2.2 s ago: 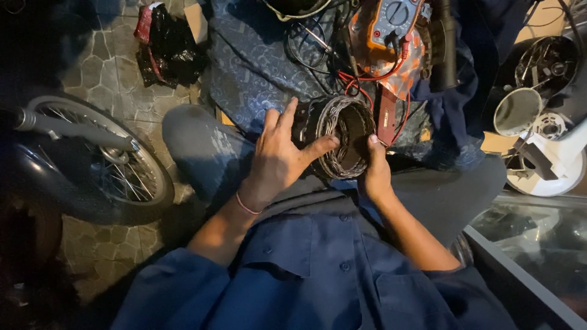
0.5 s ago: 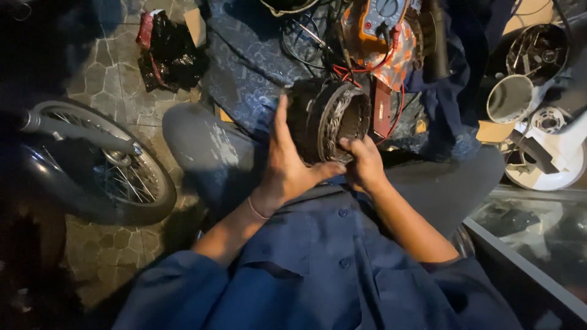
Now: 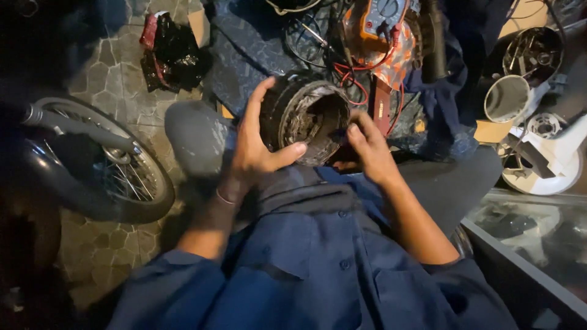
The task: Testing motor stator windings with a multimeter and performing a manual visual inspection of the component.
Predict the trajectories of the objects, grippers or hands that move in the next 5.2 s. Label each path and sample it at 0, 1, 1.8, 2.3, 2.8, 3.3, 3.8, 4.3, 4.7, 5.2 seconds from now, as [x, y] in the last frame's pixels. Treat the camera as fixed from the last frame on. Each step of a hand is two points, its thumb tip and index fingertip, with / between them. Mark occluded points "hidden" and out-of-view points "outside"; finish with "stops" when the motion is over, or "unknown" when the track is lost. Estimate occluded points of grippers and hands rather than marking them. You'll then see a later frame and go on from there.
round motor stator in metal housing: [305, 119] [330, 123] [311, 117] [303, 125] [313, 115] [307, 123] [309, 124] [305, 119] [303, 116] [308, 120]
left hand: [310, 154]/[275, 80] [292, 94]/[304, 77] [286, 110]/[300, 95] [289, 106]/[301, 94] [290, 92]/[295, 89] [277, 98]/[283, 95] stops
right hand: [350, 131]/[343, 118] [335, 159]/[349, 126] [356, 115]/[346, 93] [321, 123]/[332, 103] [339, 111]/[322, 114] [333, 133]/[352, 127] [338, 140]/[352, 126] [322, 132]/[342, 115] [323, 130]/[342, 115] [332, 135]/[345, 117]

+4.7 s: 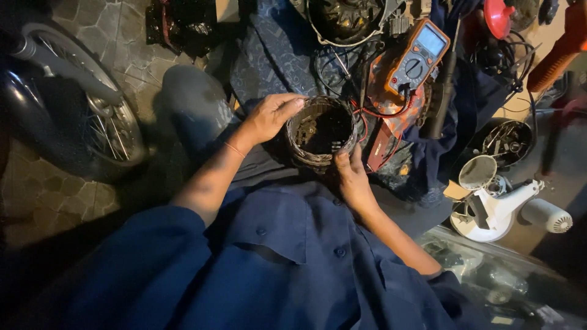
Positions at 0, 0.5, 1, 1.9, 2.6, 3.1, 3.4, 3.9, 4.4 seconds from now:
right hand: [339, 151]/[353, 140] [343, 157]/[354, 142] [345, 163]/[351, 143] [337, 161]/[349, 134] [338, 157]/[353, 133] [341, 159]/[353, 135] [346, 155]/[355, 136] [349, 151]/[358, 141] [345, 146]/[353, 127]

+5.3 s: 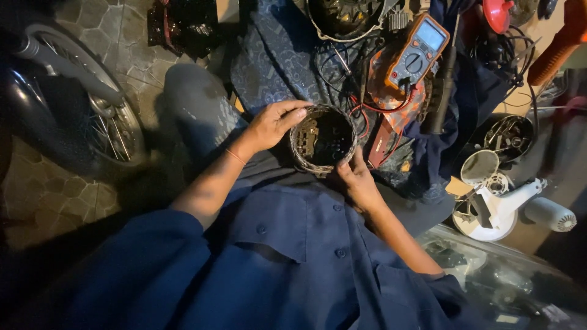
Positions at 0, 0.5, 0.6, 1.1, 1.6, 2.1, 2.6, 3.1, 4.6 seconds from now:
round motor stator in metal housing: [323, 139] [320, 142] [320, 142] [326, 131] [310, 141] [315, 142] [314, 138] [314, 136] [315, 129]
left hand: [304, 114]/[311, 106] [305, 116]/[312, 107] [305, 115]/[312, 107] [298, 147]/[293, 133] [298, 137]/[296, 123] [322, 118]/[309, 120] [319, 111]/[300, 101] [308, 172]/[302, 87] [309, 164]/[302, 89]
right hand: [342, 162]/[350, 140] [333, 166]/[342, 139] [332, 165]/[341, 139] [342, 145]/[342, 142] [342, 130]/[345, 126] [346, 129]/[325, 130] [340, 144]/[329, 136] [340, 142]/[332, 128] [413, 118]/[433, 115]

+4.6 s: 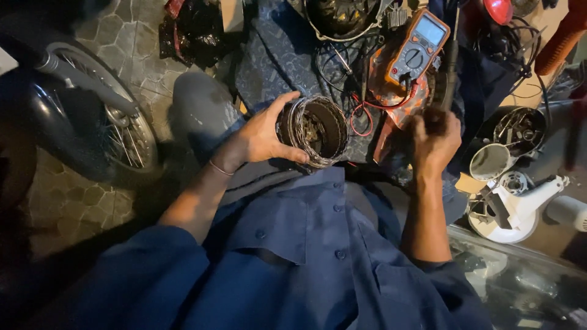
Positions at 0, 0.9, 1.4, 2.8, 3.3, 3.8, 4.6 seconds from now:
curved metal rectifier plate: [437, 95] [381, 108] [359, 116] [357, 115] [350, 116] [350, 115] [358, 113]
left hand: [307, 165]/[298, 93] [309, 160]/[298, 90] [301, 179]/[303, 98] [307, 167]/[305, 88] [303, 168]/[303, 90] [297, 167]/[299, 91] [300, 164]/[299, 90]
right hand: [414, 116]/[433, 112] [386, 135]/[381, 129] [366, 136]/[368, 132] [352, 143]/[361, 138] [350, 140]/[364, 125] [354, 138]/[367, 124] [357, 137]/[364, 133]

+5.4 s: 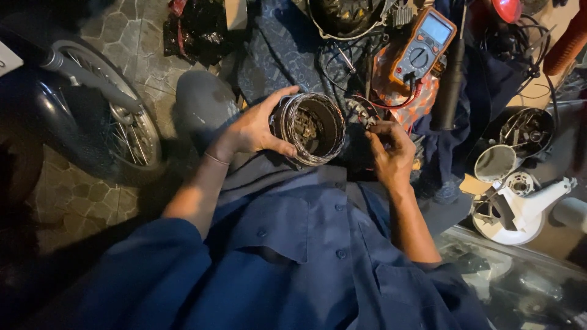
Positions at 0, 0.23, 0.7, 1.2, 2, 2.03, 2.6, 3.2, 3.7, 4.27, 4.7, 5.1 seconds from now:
round motor stator in metal housing: [309, 128] [305, 126] [298, 121] [304, 125] [310, 126] [310, 127] [309, 130] [312, 132] [312, 135] [314, 132] [317, 123] [315, 126]
left hand: [300, 161]/[301, 88] [293, 157]/[297, 88] [278, 146]/[288, 82] [289, 153]/[295, 82] [299, 158]/[301, 83] [299, 158]/[301, 83] [297, 164]/[301, 85] [301, 166]/[303, 87] [300, 168]/[303, 88] [304, 166]/[304, 88] [307, 153]/[302, 82] [308, 156]/[304, 83]
right hand: [366, 132]/[370, 131] [364, 131]/[369, 131] [360, 133]/[364, 132] [360, 133]/[364, 132] [362, 134]/[367, 133] [362, 134]/[366, 133] [358, 135]/[363, 134] [357, 136]/[361, 134] [356, 137]/[362, 135] [378, 126]/[377, 125] [378, 132]/[373, 130] [377, 131]/[371, 129]

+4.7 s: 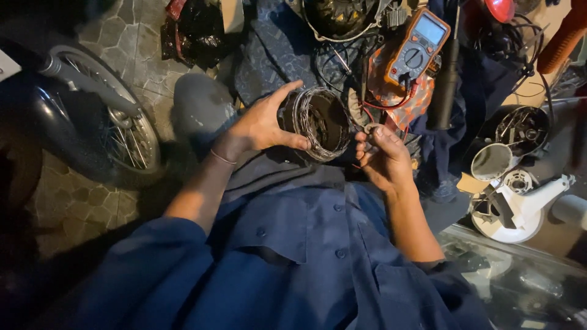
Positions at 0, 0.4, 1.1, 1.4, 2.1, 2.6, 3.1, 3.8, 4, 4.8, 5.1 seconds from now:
round motor stator in metal housing: [316, 124] [315, 127] [312, 130] [308, 134] [308, 134] [311, 128] [328, 137] [340, 132] [340, 136] [338, 129] [340, 126]
curved metal rectifier plate: [357, 110] [356, 110] [369, 104] [412, 105] [418, 103] [418, 102] [418, 102] [418, 102] [418, 102] [436, 100] [373, 105]
left hand: [307, 153]/[302, 82] [307, 157]/[303, 84] [304, 165]/[302, 88] [300, 167]/[300, 90] [299, 166]/[300, 89] [302, 159]/[300, 87] [313, 160]/[309, 93] [330, 131]/[315, 104] [336, 136]/[320, 104] [336, 117]/[322, 94] [339, 120]/[323, 95]
right hand: [378, 132]/[373, 130] [377, 131]/[371, 129] [367, 136]/[373, 133] [407, 126]/[412, 127] [405, 120]/[424, 122] [337, 127]/[325, 125] [359, 129]/[341, 119] [377, 117]/[366, 116] [381, 133]/[356, 125] [439, 112]/[437, 112] [384, 118]/[383, 112]

